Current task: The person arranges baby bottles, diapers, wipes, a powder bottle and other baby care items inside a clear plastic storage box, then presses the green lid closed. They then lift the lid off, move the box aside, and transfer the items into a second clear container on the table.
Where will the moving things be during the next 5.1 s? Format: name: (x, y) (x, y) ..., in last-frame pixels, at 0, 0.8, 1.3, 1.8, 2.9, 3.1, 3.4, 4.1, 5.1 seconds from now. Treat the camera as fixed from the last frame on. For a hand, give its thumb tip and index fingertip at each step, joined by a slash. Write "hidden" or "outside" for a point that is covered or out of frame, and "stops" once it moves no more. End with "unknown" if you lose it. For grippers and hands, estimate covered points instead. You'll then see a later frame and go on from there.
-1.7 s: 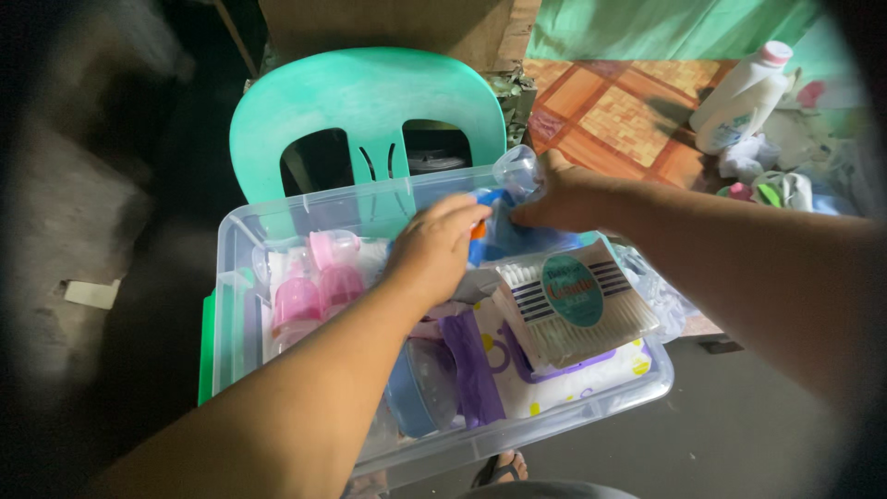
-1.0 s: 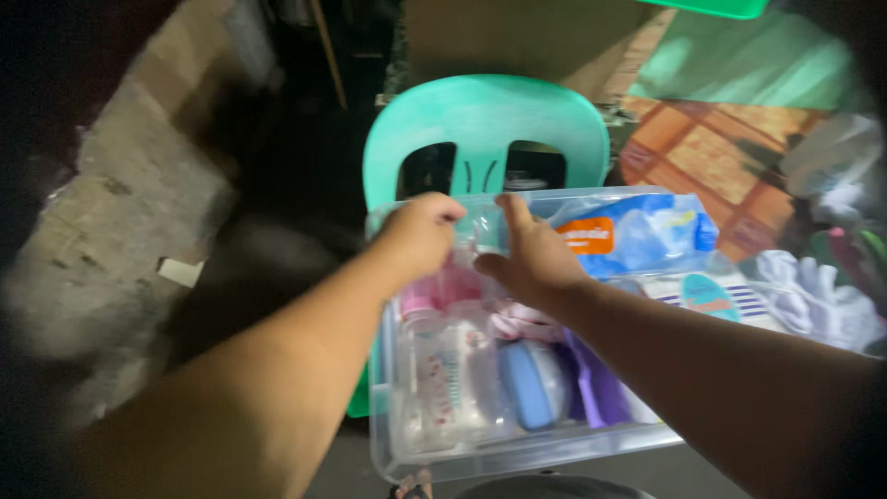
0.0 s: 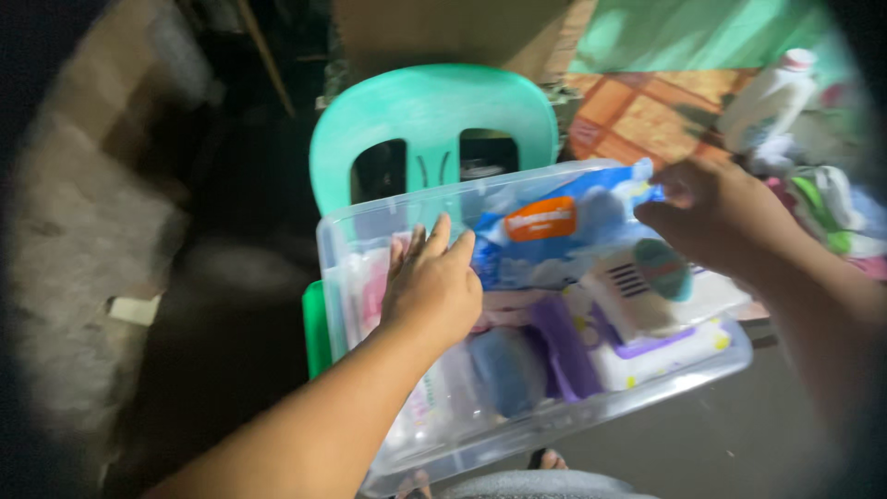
blue wipes pack with orange label: (561, 226) (585, 222) stops
striped cotton buds pack with teal label: (663, 281) (453, 289) (430, 382) (434, 363) stops
white Nurture cotton buds pack: hidden hidden (411, 265) (399, 284) (403, 265) stops
left hand: (464, 277)/(462, 237) (447, 276)/(437, 258) (417, 377)/(361, 308) (455, 389)/(429, 305) (404, 283)/(373, 219) (339, 268)/(292, 216) (427, 308)/(366, 260) (651, 128)/(656, 144) (755, 107)/(738, 90)
right hand: (639, 217)/(654, 179) (500, 224)/(474, 250) (445, 234)/(444, 232) (465, 240)/(467, 226) (646, 285)/(651, 219) (695, 280)/(724, 192) (778, 276)/(830, 175) outside/(883, 154) (859, 45)/(844, 52)

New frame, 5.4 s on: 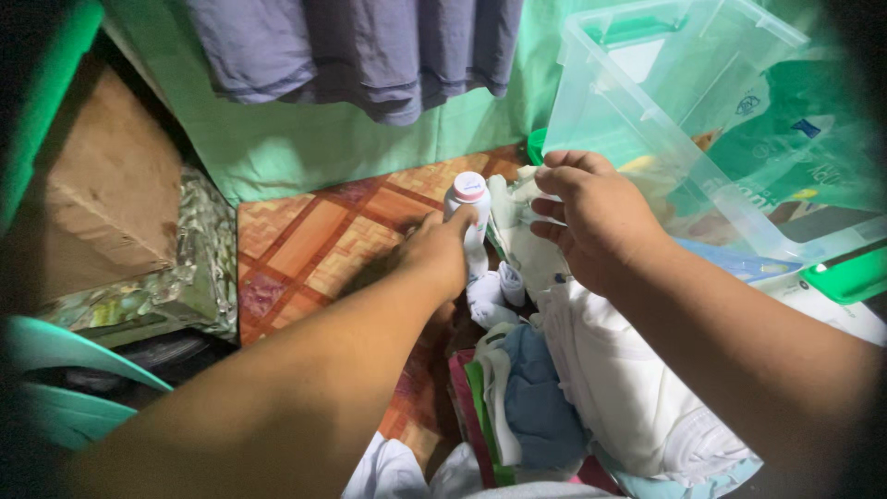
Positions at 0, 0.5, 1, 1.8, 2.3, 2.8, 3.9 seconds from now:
white baby lotion bottle with teal label: (474, 249) (396, 289) (347, 317) (185, 475) outside outside outside
white powder bottle with pink cap: (468, 205) (463, 220) (466, 233) (411, 338) (454, 345) (344, 362) outside
left hand: (457, 269)/(469, 227) (402, 286)/(373, 263) (359, 320)/(321, 293) (210, 452)/(151, 394) outside outside outside
right hand: (542, 176)/(544, 161) (465, 193)/(476, 164) (480, 252)/(462, 208) (440, 276)/(459, 236) (478, 266)/(449, 294) (364, 287)/(346, 309) outside/(151, 481)

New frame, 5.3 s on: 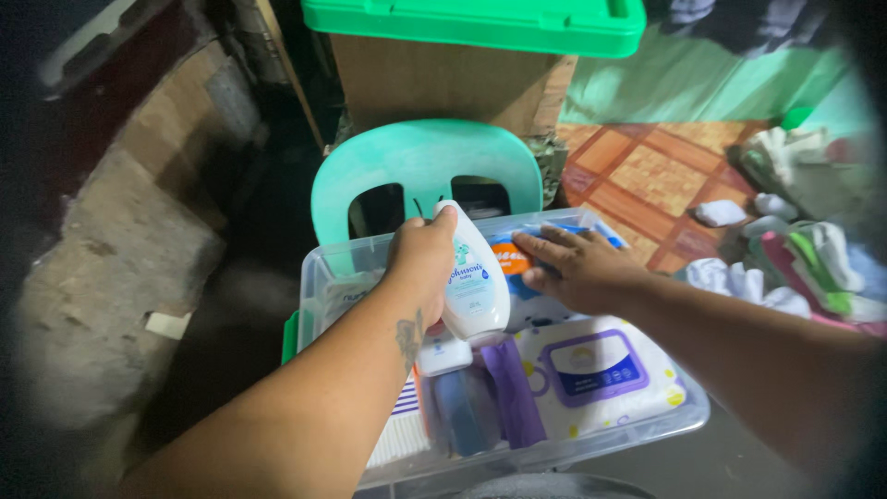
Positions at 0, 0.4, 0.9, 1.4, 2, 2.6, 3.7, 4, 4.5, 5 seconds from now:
white baby lotion bottle with teal label: (473, 277) (486, 286) (500, 316) (465, 280) stops
left hand: (449, 209)/(448, 228) (482, 227)/(456, 210) (506, 281)/(477, 229) (500, 302)/(470, 251) (498, 280)/(471, 233) (472, 343)/(430, 273) (502, 275)/(497, 261) (518, 270)/(510, 230) (522, 280)/(520, 248) (496, 265)/(498, 227)
right hand: (525, 281)/(515, 236) (523, 265)/(511, 254) (522, 273)/(519, 241) (521, 272)/(513, 249) (524, 266)/(517, 223) (514, 272)/(516, 244) (535, 281)/(534, 233) (531, 350)/(532, 269) (521, 364)/(537, 285) (529, 345)/(534, 276)

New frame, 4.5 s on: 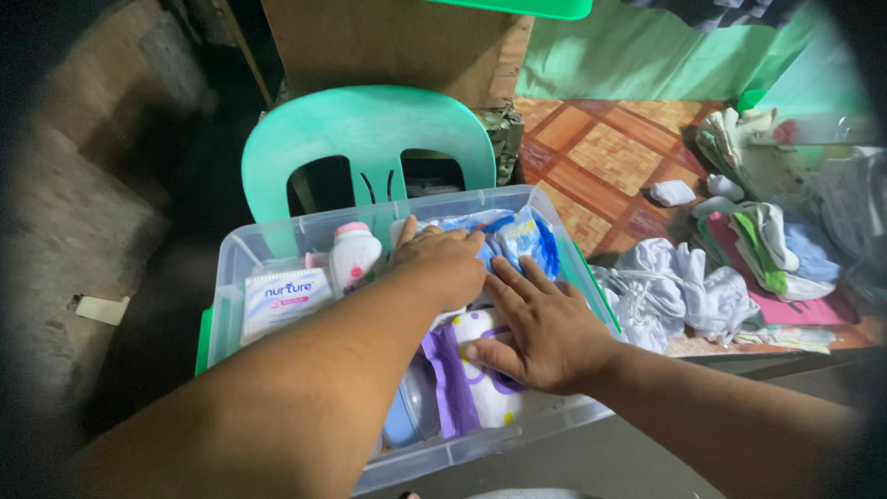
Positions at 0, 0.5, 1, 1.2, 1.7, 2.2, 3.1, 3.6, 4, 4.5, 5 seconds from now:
green plastic box lid: (527, 7) (527, 7) (527, 7) (527, 7) (527, 7) outside (288, 85) (401, 297) (404, 313) (405, 304) (406, 304)
left hand: (477, 267)/(477, 233) (451, 251)/(454, 211) (347, 208)/(341, 187) (334, 180)/(321, 165) (355, 173)/(355, 174) (342, 174)/(349, 173) outside/(115, 136) (207, 282)/(227, 292) (228, 325)/(222, 343) (233, 306)/(193, 282) (230, 325)/(209, 355)
right hand: (473, 353)/(493, 272) (481, 334)/(489, 262) (562, 154)/(555, 159) (580, 101)/(570, 105) (580, 12)/(562, 36) outside (612, 123)/(572, 110) (598, 243)/(581, 245) (578, 275)/(577, 264) (568, 259)/(571, 230) (573, 265)/(591, 244)

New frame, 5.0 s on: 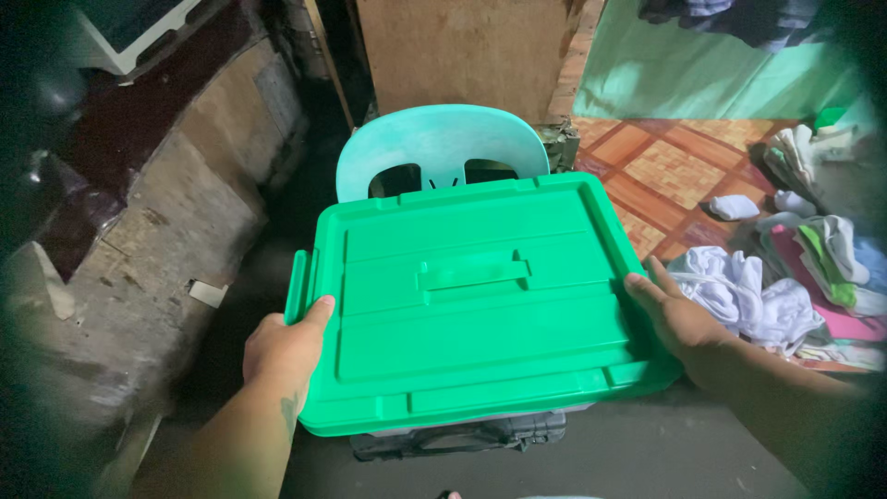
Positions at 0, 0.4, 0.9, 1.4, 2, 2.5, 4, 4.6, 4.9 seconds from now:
green plastic box lid: (474, 291) (473, 291) (473, 290) (472, 292) (473, 290) (469, 274) (443, 275) (446, 266) (446, 266)
left hand: (327, 305)/(307, 331) (330, 306)/(298, 291) (566, 333)/(524, 244) (568, 332)/(522, 247) (338, 342)/(276, 291) (326, 330)/(328, 331) (380, 304)/(326, 260) (395, 322)/(349, 271) (401, 302)/(356, 269)
right hand: (629, 275)/(650, 259) (630, 275)/(661, 261) (629, 285)/(635, 303) (624, 289)/(650, 277) (624, 293)/(616, 306) (623, 307)/(610, 310) (576, 280)/(615, 218) (554, 316)/(575, 253) (572, 331)/(581, 263)

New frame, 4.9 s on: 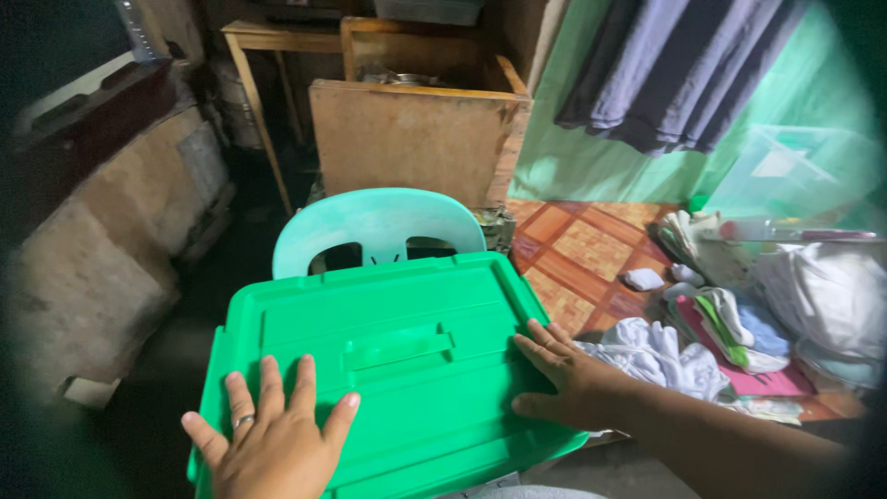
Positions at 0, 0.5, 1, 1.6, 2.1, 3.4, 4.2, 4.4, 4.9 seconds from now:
green and yellow diaper bag: hidden outside outside outside (718, 165) (574, 201) stops
empty clear box with green latches: (797, 187) (797, 187) (797, 187) (797, 187) (797, 187) (797, 187) (797, 187) outside outside
left hand: (349, 395)/(296, 360) (509, 341)/(476, 296) (719, 287)/(681, 261) (730, 227)/(700, 232) (666, 187)/(675, 181) (555, 238)/(559, 222) (729, 185)/(712, 218) (714, 198)/(695, 228) (718, 205)/(704, 227)
right hand: (521, 409)/(522, 339) (652, 341)/(629, 342) outside outside (856, 208)/(875, 121) outside (881, 252)/(884, 294) (855, 266)/(844, 279) outside

